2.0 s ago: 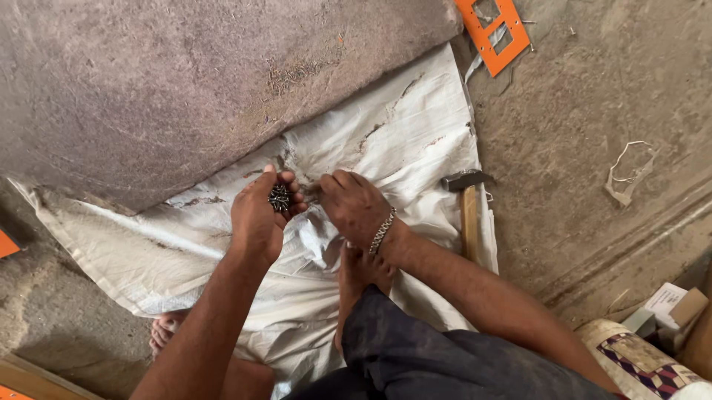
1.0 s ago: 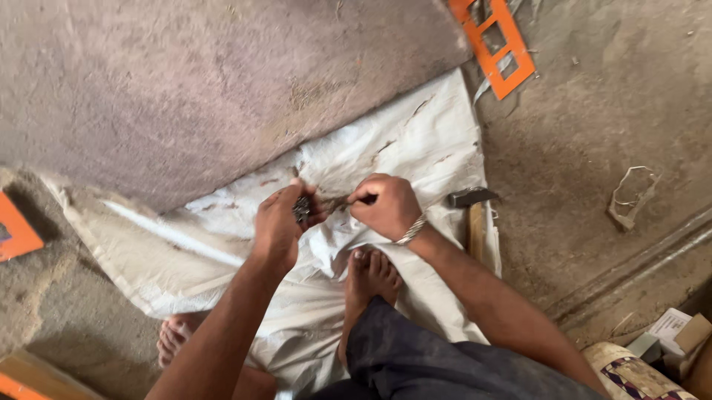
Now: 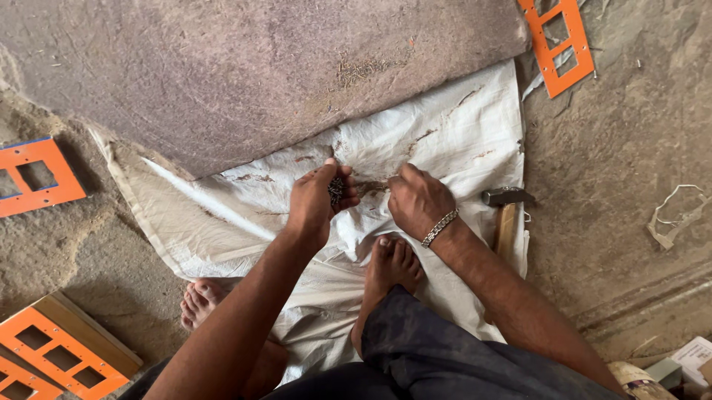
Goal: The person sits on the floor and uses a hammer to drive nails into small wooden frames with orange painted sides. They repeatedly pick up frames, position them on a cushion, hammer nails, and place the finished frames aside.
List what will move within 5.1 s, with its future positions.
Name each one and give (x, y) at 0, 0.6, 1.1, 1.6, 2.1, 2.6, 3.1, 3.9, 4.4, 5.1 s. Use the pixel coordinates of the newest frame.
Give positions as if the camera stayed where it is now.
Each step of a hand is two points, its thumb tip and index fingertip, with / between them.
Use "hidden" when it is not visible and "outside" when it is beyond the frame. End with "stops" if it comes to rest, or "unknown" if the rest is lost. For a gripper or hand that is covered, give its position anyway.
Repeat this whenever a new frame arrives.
handful of small dark nails: (336, 190) (346, 194) (340, 192) (342, 192) (342, 191) (352, 200) (347, 195) stops
left hand: (330, 161)/(347, 174) (344, 168)/(359, 181) (336, 165)/(354, 178) (336, 165)/(354, 176) (336, 163)/(353, 175) (349, 174)/(367, 187) (343, 171)/(360, 182) (341, 168)/(358, 178) (343, 172)/(361, 184) (339, 172)/(355, 180)
right hand: (393, 193)/(394, 187) (401, 188)/(406, 184) (402, 184)/(389, 175) (407, 193)/(408, 188) (408, 189)/(409, 187) (410, 184)/(406, 176) (406, 185)/(401, 177) (396, 193)/(395, 184) (399, 190)/(400, 185) (386, 191)/(384, 185)

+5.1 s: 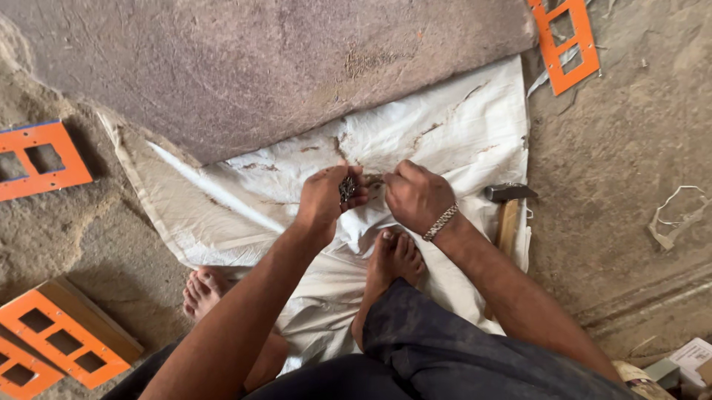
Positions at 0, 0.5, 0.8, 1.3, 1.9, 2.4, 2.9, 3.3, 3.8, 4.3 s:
handful of small dark nails: (346, 189) (342, 185) (340, 188) (345, 190) (324, 179) (314, 175) (310, 173) (307, 173) (322, 181) (323, 183)
left hand: (344, 166)/(360, 174) (338, 160)/(354, 169) (337, 161)/(353, 171) (341, 164)/(358, 174) (319, 150)/(335, 160) (307, 147)/(324, 155) (303, 147)/(320, 155) (299, 147)/(316, 154) (318, 152)/(335, 163) (320, 154)/(336, 165)
right hand: (390, 185)/(388, 180) (389, 188)/(390, 182) (380, 186)/(385, 184) (389, 183)/(391, 167) (471, 127)/(476, 123) (353, 172)/(349, 166) (343, 174)/(348, 168) (342, 179)/(347, 176) (601, 85)/(599, 81) (575, 87)/(584, 90)

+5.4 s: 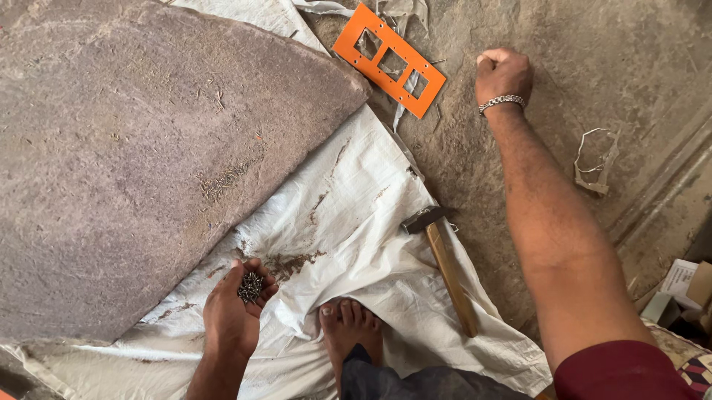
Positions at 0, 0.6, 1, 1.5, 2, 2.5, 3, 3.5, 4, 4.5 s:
left hand: (234, 264)/(256, 266) (237, 262)/(258, 264) (238, 261)/(259, 263) (233, 262)/(255, 263) (235, 260)/(257, 263) (235, 262)/(258, 265) (249, 251)/(269, 267) (300, 125)/(269, 147) (278, 123)/(245, 146) (285, 126)/(248, 147)
right hand: (482, 61)/(483, 59) (490, 51)/(492, 62) (446, 132)/(442, 131) (419, 148)/(425, 145) (434, 144)/(436, 138) (420, 137)/(426, 139) (491, 153)/(484, 151) (528, 83)/(529, 84) (578, 9)/(585, 0) (576, 7)/(579, 8)

